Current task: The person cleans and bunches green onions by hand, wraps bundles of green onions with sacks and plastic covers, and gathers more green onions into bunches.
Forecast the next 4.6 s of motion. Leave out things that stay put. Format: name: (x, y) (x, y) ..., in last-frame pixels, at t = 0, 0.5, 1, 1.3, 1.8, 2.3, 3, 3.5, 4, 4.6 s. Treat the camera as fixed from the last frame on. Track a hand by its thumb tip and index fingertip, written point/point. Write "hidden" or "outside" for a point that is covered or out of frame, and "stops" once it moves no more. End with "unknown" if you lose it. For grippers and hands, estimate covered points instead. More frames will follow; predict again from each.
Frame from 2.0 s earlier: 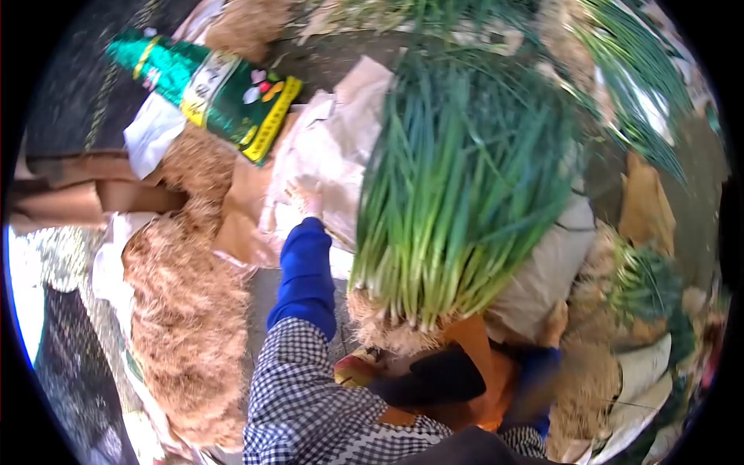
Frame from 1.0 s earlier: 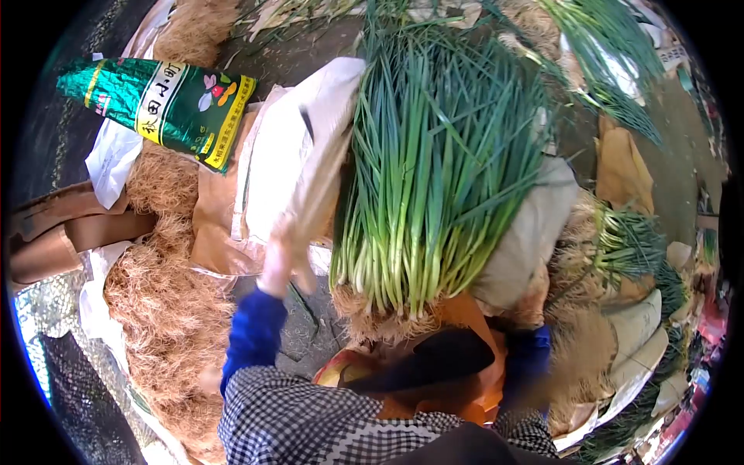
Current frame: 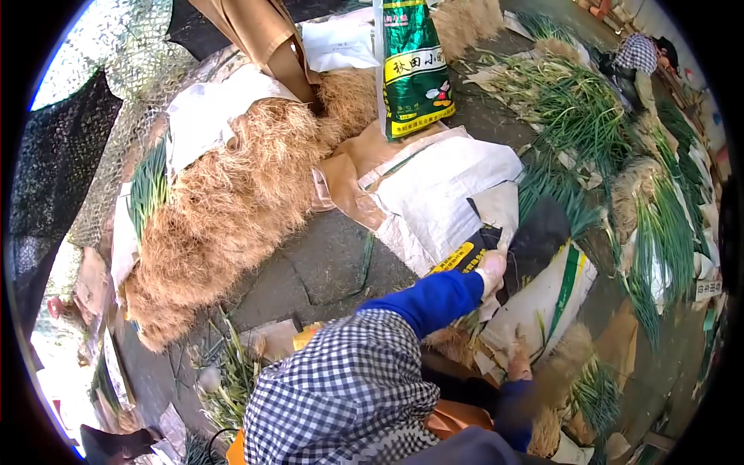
large bundle of green onions: (511, 262) (435, 228) (127, 186) (139, 172) (185, 167) (190, 169) (188, 176) (186, 167) (243, 103) (247, 95)
black and white sack with yellow print: (523, 250) (451, 230) (51, 207) (100, 134) (156, 146) (156, 153) (161, 152) (158, 142) (199, 75) (231, 68)
clear plastic bag: hidden hidden hidden (220, 102) (220, 102) (220, 99) (396, 62) (371, 129) stops
left hand: (502, 252)/(501, 263) (392, 264)/(409, 261) (48, 316)/(38, 267) (76, 175)/(83, 162) (134, 170)/(136, 159) (134, 175)/(139, 166) (138, 174)/(142, 165) (135, 156)/(143, 151) (191, 77)/(194, 76) (215, 80)/(210, 77)
right hand: (504, 331)/(507, 328) (385, 321)/(406, 294) (158, 294)/(144, 252) (180, 242)/(182, 192) (197, 235)/(204, 203) (223, 119)/(224, 104) (426, 108)/(421, 107) (215, 215)/(214, 221) (256, 161)/(247, 163) (448, 277)/(455, 269)

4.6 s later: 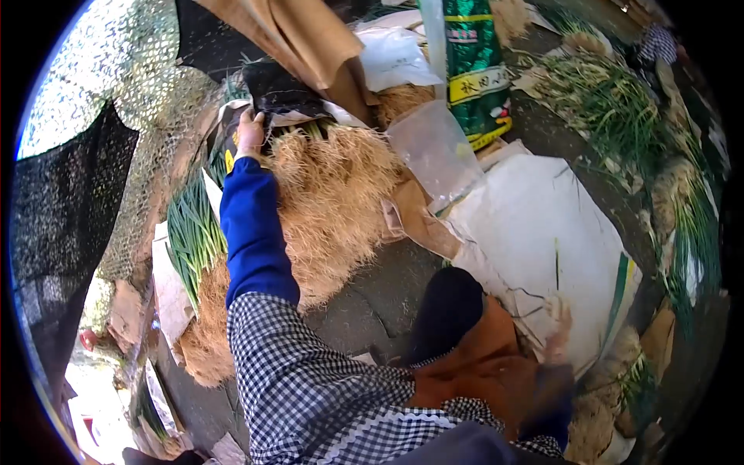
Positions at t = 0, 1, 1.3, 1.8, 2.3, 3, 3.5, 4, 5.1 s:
beige woven sack: hidden outside outside outside hidden outside (617, 358) (603, 280) (596, 349)
left hand: (262, 110)/(253, 105) (558, 318)/(553, 297) (558, 401)/(559, 401) (571, 447)/(576, 441) unknown
right hand: (536, 310)/(541, 301) outside outside outside unknown

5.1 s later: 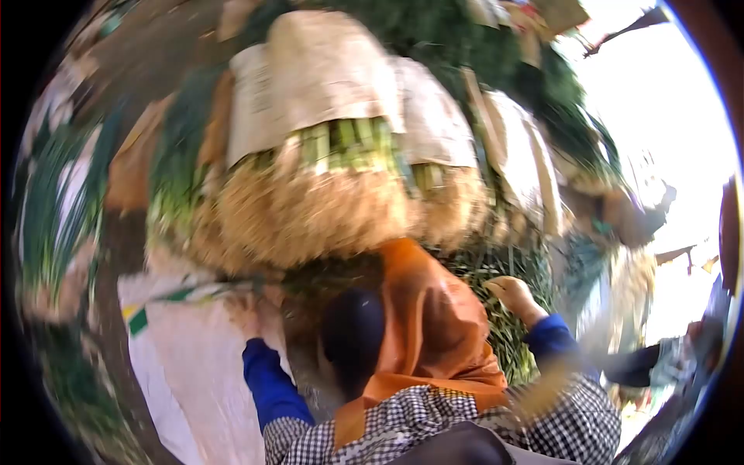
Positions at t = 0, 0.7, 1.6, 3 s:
cream woven sack: (517, 151) (519, 154) (508, 123) (227, 370)
left hand: (249, 297)/(226, 292) (324, 287)/(313, 280) unknown
right hand: (488, 287)/(487, 285) (525, 190)/(528, 184) (593, 268)/(609, 209) (278, 183)/(263, 162)

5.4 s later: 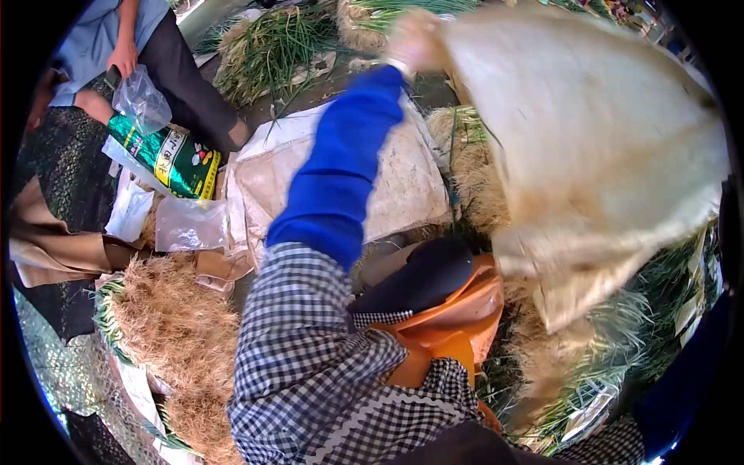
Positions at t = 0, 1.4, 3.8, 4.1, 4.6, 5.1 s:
small bunch of green onions: hidden hidden (586, 336) (584, 344) (582, 349) (585, 354)

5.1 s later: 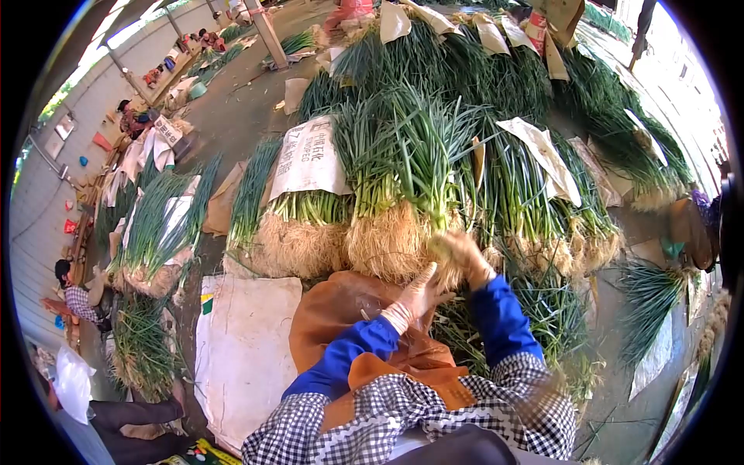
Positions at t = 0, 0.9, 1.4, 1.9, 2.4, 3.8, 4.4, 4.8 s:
small bunch of green onions: (436, 203) (421, 226) (412, 226) (413, 227) (420, 231) (360, 181) (402, 247) (403, 248)
left hand: (432, 270)/(441, 267) (429, 285)/(433, 281) (425, 287)/(426, 289) (419, 286)/(420, 281) (428, 289)/(424, 287) (372, 226)/(382, 218) (432, 302)/(432, 299) (424, 297)/(425, 293)
right hand: (442, 235)/(433, 227) (482, 302)/(486, 298) (409, 244)/(413, 247) (415, 272)/(416, 268) (416, 273)/(431, 266) (446, 228)/(458, 226) (432, 266)/(441, 271) (500, 330)/(507, 322)

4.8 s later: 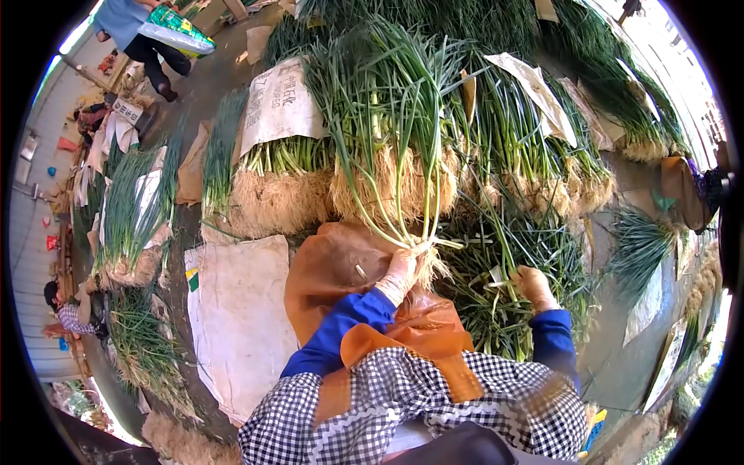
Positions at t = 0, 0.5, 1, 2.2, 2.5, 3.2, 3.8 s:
small bunch of green onions: (398, 192) (398, 187) (331, 128) (371, 191) (385, 197) (358, 184) (366, 210)
left hand: (426, 245)/(426, 240) (426, 248)/(428, 238) (370, 196)/(373, 191) (433, 238)/(433, 231) (424, 238)/(423, 232) (421, 229)/(417, 224) (397, 254)/(398, 243)
right hand: (505, 275)/(511, 267) (438, 288)/(442, 285) (444, 164)/(447, 171) (408, 208)/(430, 206) (434, 258)/(448, 264) (402, 178)/(401, 179) (416, 200)/(413, 204)

